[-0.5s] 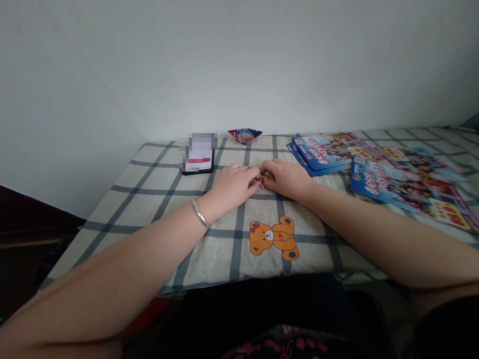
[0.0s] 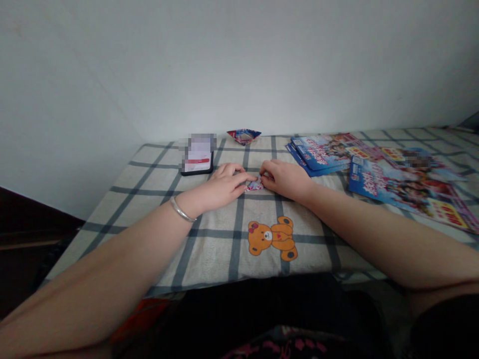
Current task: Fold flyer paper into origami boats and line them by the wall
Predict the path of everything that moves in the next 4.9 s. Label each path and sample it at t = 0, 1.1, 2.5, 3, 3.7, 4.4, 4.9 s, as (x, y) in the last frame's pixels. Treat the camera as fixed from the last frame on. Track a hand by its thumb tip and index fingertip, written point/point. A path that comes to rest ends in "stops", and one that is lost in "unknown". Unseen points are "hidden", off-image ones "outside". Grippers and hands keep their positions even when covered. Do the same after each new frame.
left hand: (244, 186)/(253, 180) (247, 186)/(249, 185) (244, 188)/(256, 173) (248, 180)/(251, 169) (245, 175)/(249, 172) (251, 176)/(252, 170) (249, 176)/(255, 167)
right hand: (263, 178)/(262, 174) (265, 182)/(254, 181) (267, 181)/(265, 179) (266, 181)/(263, 181) (264, 183)/(252, 179) stops

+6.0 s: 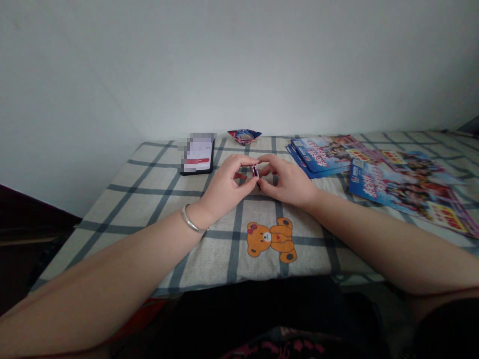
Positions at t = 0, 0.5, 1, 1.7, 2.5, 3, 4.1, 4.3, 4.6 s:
pink patterned paper boat: (255, 173) (257, 175) (257, 180) (257, 183) (256, 183) (256, 178) (255, 181) (256, 185) (259, 182)
left hand: (255, 178)/(257, 165) (249, 172)/(259, 160) (247, 178)/(260, 170) (247, 186)/(257, 185) (245, 182)/(255, 180) (252, 180)/(255, 175) (253, 178)/(252, 179) stops
right hand: (260, 182)/(255, 164) (264, 178)/(254, 160) (266, 177)/(254, 172) (262, 180)/(255, 177) (255, 190)/(257, 175) (254, 191)/(258, 175) (256, 184)/(263, 187) (254, 189)/(261, 189) (261, 179)/(266, 187)

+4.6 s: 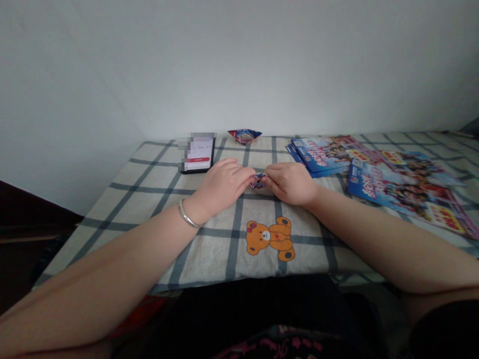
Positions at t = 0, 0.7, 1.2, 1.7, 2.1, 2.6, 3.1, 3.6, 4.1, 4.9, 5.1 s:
pink patterned paper boat: (258, 182) (260, 177) (260, 178) (258, 178) (259, 179) (257, 174) (257, 170) (256, 171) (257, 176) (262, 185) (262, 186)
left hand: (255, 179)/(251, 180) (252, 176)/(249, 181) (252, 175)/(251, 178) (251, 177)/(253, 179) (250, 179)/(253, 184) (247, 178)/(252, 182) (248, 174)/(252, 171) (245, 168)/(243, 170) (246, 176)/(253, 173) (251, 183)/(256, 183) (255, 186)/(257, 187)
right hand: (260, 179)/(266, 187) (257, 184)/(266, 184) (259, 181)/(261, 178) (259, 177)/(259, 177) (260, 181)/(259, 184) (265, 182)/(265, 181) (273, 174)/(269, 172) (267, 169)/(271, 171) (264, 179)/(259, 175) (267, 182)/(267, 185) (267, 184)/(267, 187)

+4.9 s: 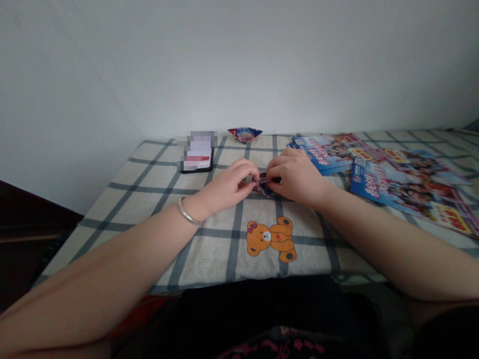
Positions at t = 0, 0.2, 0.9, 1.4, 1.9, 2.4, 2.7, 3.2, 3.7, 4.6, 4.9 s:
left hand: (252, 182)/(257, 183) (255, 185)/(257, 186) (258, 188)/(255, 189) (253, 183)/(245, 185) (247, 176)/(239, 181) (254, 183)/(242, 186) (254, 181)/(242, 186) (250, 182)/(238, 180) (234, 177)/(240, 176) (244, 170)/(247, 169) (256, 189)/(254, 185)
right hand: (268, 181)/(268, 184) (267, 183)/(267, 186) (270, 184)/(273, 186) (264, 172)/(271, 179) (265, 176)/(271, 179) (260, 180)/(265, 183) (260, 181)/(263, 179) (262, 180)/(266, 178) (272, 174)/(270, 176) (268, 166)/(269, 172) (267, 166)/(265, 173)

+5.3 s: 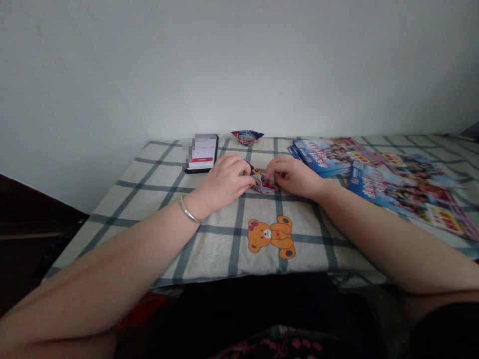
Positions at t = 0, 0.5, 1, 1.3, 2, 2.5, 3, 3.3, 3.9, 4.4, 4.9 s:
pink patterned paper boat: (262, 181) (259, 180) (259, 179) (259, 178) (258, 173) (255, 173) (255, 168) (265, 157) (260, 146) (252, 143) (252, 145)
left hand: (251, 183)/(251, 186) (249, 183)/(253, 186) (249, 182)/(253, 187) (249, 183)/(252, 184) (252, 185)/(255, 176) (251, 181)/(250, 164) (246, 175)/(248, 159) (245, 176)/(250, 162) (248, 181)/(253, 174) stops
right hand: (278, 176)/(265, 181) (267, 180)/(260, 184) (266, 181)/(259, 184) (271, 178)/(260, 183) (265, 179)/(262, 178) (270, 172)/(266, 173) (271, 170)/(269, 168) (284, 157)/(281, 155) (274, 146)/(270, 146) (268, 143)/(262, 139) (287, 154)/(288, 143)

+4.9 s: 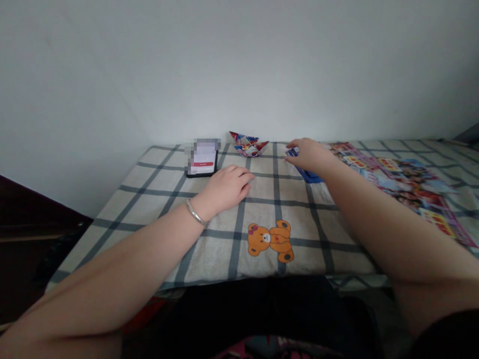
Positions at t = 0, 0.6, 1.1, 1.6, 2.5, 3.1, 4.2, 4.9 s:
colorful flyer sheet: (338, 154) (331, 154) (329, 154) (325, 153) (284, 169) (270, 183) (263, 202) (265, 190)
left hand: (249, 186)/(253, 178) (248, 187)/(254, 178) (248, 189)/(254, 179) (249, 189)/(253, 178) (253, 194)/(259, 177) unknown
right hand: (286, 158)/(287, 148) (296, 168)/(308, 159) (301, 164)/(312, 160) (308, 160)/(313, 161) (275, 189)/(274, 191) (275, 198)/(271, 194) (286, 218)/(278, 221) (276, 193)/(275, 193)

